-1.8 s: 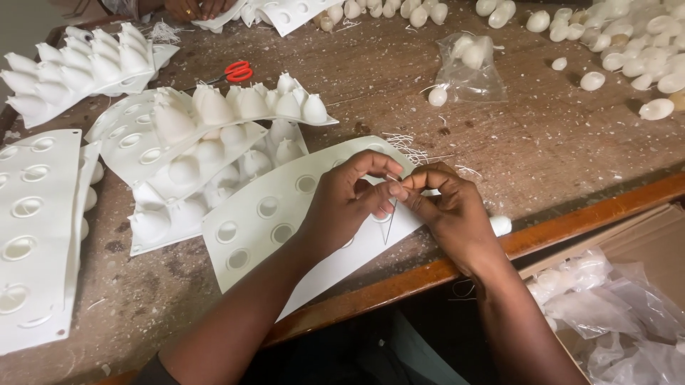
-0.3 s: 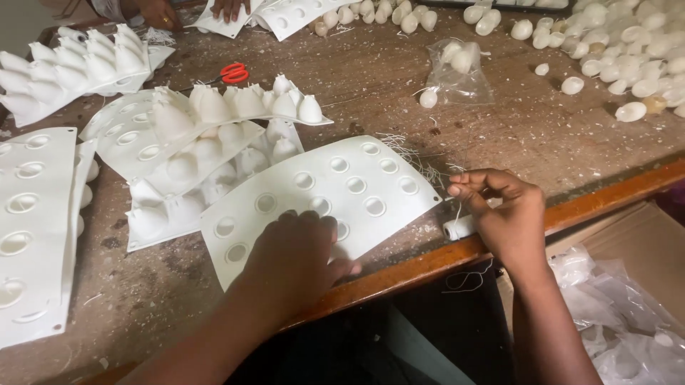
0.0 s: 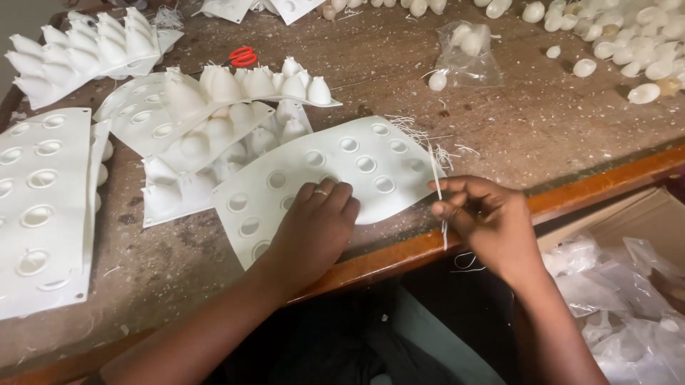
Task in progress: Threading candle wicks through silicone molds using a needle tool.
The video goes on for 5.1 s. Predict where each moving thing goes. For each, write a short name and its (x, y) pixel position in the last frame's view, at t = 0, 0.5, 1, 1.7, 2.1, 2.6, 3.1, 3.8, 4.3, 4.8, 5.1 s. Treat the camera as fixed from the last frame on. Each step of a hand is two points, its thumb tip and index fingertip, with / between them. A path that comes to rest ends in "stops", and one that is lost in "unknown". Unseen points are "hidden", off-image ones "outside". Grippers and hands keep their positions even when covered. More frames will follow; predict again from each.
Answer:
white silicone mold: (326, 189) (323, 181) (320, 179) (325, 181) (325, 179) (325, 179) (332, 182) (331, 180) (335, 180) (343, 187) (343, 187)
long metal needle: (435, 171) (376, 209) (364, 204) (367, 207) (362, 194) (355, 177) (358, 193) (363, 195) (385, 177) (398, 169) (381, 183)
short white wick: (444, 230) (399, 267) (385, 261) (378, 251) (354, 215) (357, 225) hidden hidden hidden hidden hidden
left hand: (342, 222)/(345, 209) (343, 172)/(353, 172) (335, 169)/(346, 172) (339, 192)/(347, 169) (353, 204)/(351, 167) (346, 207)/(361, 186) (335, 226)/(358, 217) (339, 221)/(360, 213) (345, 223)/(364, 208) (373, 199)/(369, 182) (352, 175)/(355, 175)
right hand: (436, 210)/(433, 194) (395, 245)/(386, 230) (380, 237)/(370, 221) (376, 229)/(370, 220) (363, 197)/(362, 194) (392, 183)/(391, 180) (361, 192)/(359, 186) (367, 185)/(366, 184) (398, 163)/(398, 159) (399, 169)/(405, 165) (379, 194)/(385, 187)

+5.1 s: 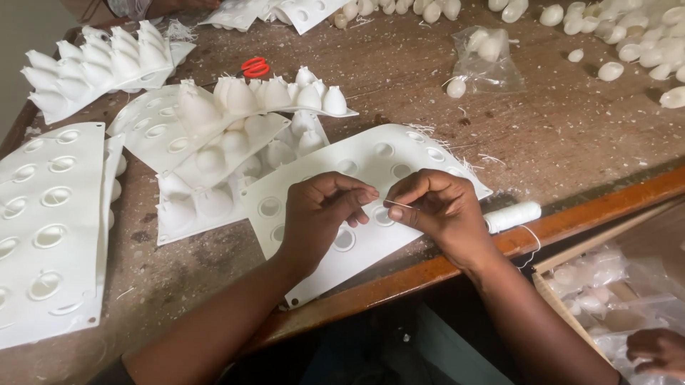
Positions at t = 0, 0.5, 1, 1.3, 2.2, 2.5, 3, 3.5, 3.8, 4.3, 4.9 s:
long metal needle: (396, 203) (355, 188) (352, 195) (349, 199) (355, 217) (368, 229) (369, 233) (364, 237) (364, 233) (368, 235) (370, 236)
short white wick: hidden hidden hidden hidden (415, 201) (377, 198) (397, 210) (387, 224) (371, 227) (385, 210) (383, 205)
left hand: (366, 194)/(369, 194) (357, 185)/(371, 182) (351, 187)/(364, 192) (349, 187)/(362, 191) (354, 187)/(354, 190) (371, 204)/(369, 203) (372, 213)/(376, 207) (375, 217)/(376, 201) (374, 216)/(364, 184) (374, 222)/(374, 209) (376, 223)/(376, 214)
right hand: (395, 214)/(400, 208) (475, 161)/(465, 159) (475, 160)/(469, 161) (485, 176)/(479, 180) (433, 175)/(430, 149) (389, 199)/(380, 166) (421, 213)/(410, 187) (419, 226)/(404, 201) (378, 230)/(370, 219) (397, 218)/(390, 210) (393, 209)/(385, 205)

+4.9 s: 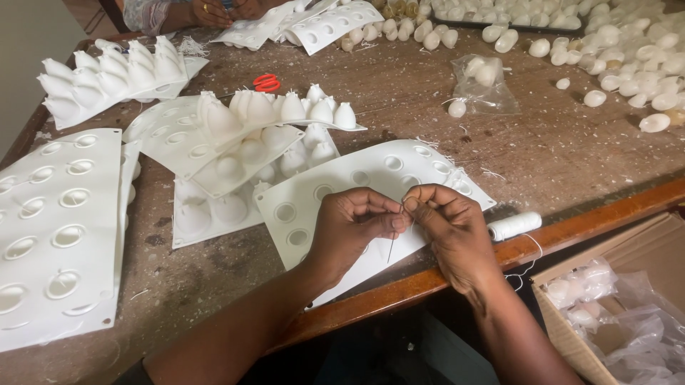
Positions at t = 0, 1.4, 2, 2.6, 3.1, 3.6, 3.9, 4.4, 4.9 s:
long metal needle: (394, 231) (395, 232) (379, 227) (391, 223) (392, 226) (396, 232) stops
short white wick: (405, 203) (407, 207) (401, 205) (390, 201) (389, 200) (405, 207) stops
left hand: (400, 219)/(399, 211) (401, 219)/(402, 215) (400, 212)/(403, 198) (390, 200)/(392, 205) (389, 202)/(390, 211) (398, 218)/(401, 218) (400, 219)/(402, 220) (407, 226)/(403, 223) (408, 226)/(407, 223)

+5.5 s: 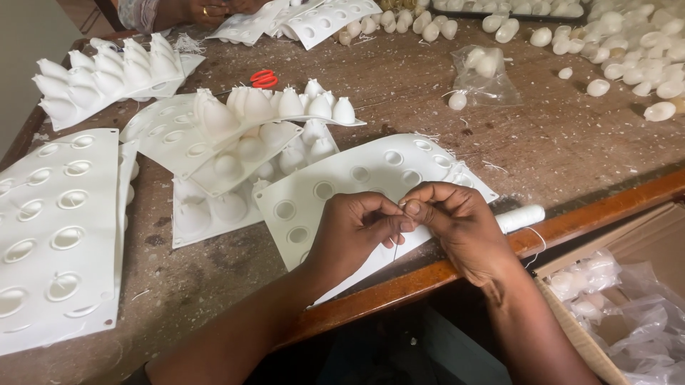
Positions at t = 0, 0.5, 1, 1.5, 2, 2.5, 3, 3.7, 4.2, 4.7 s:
white silicone mold: (372, 203) (372, 203) (372, 203) (372, 203) (372, 203) (369, 204) (359, 197) (363, 192) (360, 197) (361, 200)
long metal needle: (397, 230) (397, 232) (396, 230) (396, 221) (383, 214) (429, 184) (402, 257) (372, 249) (371, 250) (362, 243)
short white wick: (402, 205) (402, 208) (389, 192) (403, 256) (401, 261) (418, 288) (434, 314) (406, 311) (409, 311) (393, 302)
left hand: (407, 222)/(409, 222) (389, 207)/(397, 203) (387, 194)/(387, 183) (390, 199)/(393, 207) (378, 213)/(383, 211) (375, 273)/(353, 245) (354, 227)/(353, 224) (332, 210)/(341, 194) (343, 222)/(346, 209) (341, 224)/(346, 206)
right hand: (414, 207)/(406, 210) (408, 212)/(403, 213) (403, 210)/(400, 213) (411, 206)/(408, 200) (388, 220)/(387, 214) (436, 218)/(434, 212) (424, 290)/(411, 273) (396, 285)/(385, 271) (395, 282)/(386, 272) (375, 269)/(371, 262)

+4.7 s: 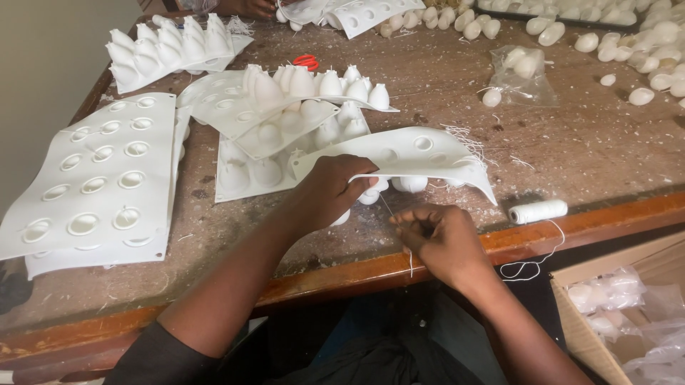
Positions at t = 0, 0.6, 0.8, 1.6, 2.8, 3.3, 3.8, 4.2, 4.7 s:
white silicone mold: (392, 163) (392, 164) (393, 164) (394, 168) (395, 178) (398, 179) stops
long metal needle: (387, 207) hidden hidden hidden (379, 194) (383, 197) (431, 155) (426, 179) (434, 173)
short white wick: (411, 263) (399, 244) (393, 233) (380, 222) hidden hidden hidden hidden hidden
left hand: (371, 183)/(377, 169) (375, 191)/(378, 185) (385, 207)/(378, 192) (350, 202)/(374, 189) (357, 232)/(379, 219) (357, 227)/(374, 226) (360, 229)/(378, 222) (373, 184)/(378, 177) (426, 188)/(441, 174)
right hand: (398, 231)/(394, 226) (385, 211)/(385, 209) (384, 203)/(383, 203) (440, 214)/(428, 211) (386, 189)/(382, 183) (394, 181)/(390, 177) (439, 147)/(439, 145) (445, 165)/(443, 160) (439, 175)/(428, 172)

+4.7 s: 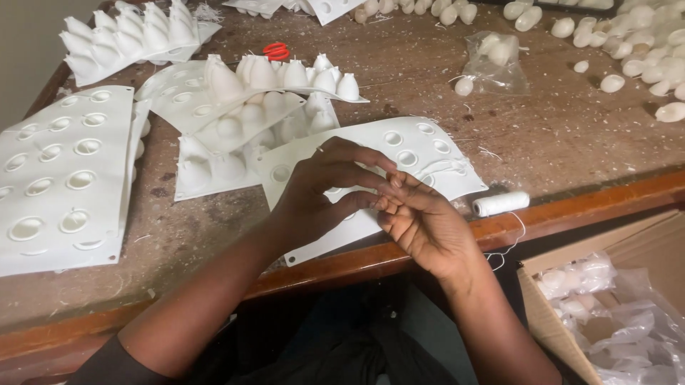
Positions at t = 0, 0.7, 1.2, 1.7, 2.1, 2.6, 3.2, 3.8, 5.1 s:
long metal needle: (390, 182) (414, 175) (413, 183) (412, 184) (392, 153) (403, 152) (408, 152) (409, 156) (413, 164)
small bunch of white wicks: (441, 169) (441, 169) (441, 169) (441, 169) (441, 169) (441, 169) (435, 183) (508, 163) hidden
left hand: (377, 199)/(389, 185) (417, 164)/(429, 165) (412, 171)/(428, 171) (417, 168)/(429, 171) (384, 144)/(399, 150) (402, 156)/(411, 162) (404, 161)/(414, 165) (412, 161)/(414, 166) (420, 168)/(414, 166)
right hand: (399, 182)/(388, 178) (495, 142)/(492, 140) (490, 156)/(493, 158) (491, 151)/(495, 149) (457, 150)/(471, 161) (490, 145)/(486, 145) (452, 176)/(447, 175) (533, 146)/(531, 146) (440, 185)/(427, 183)

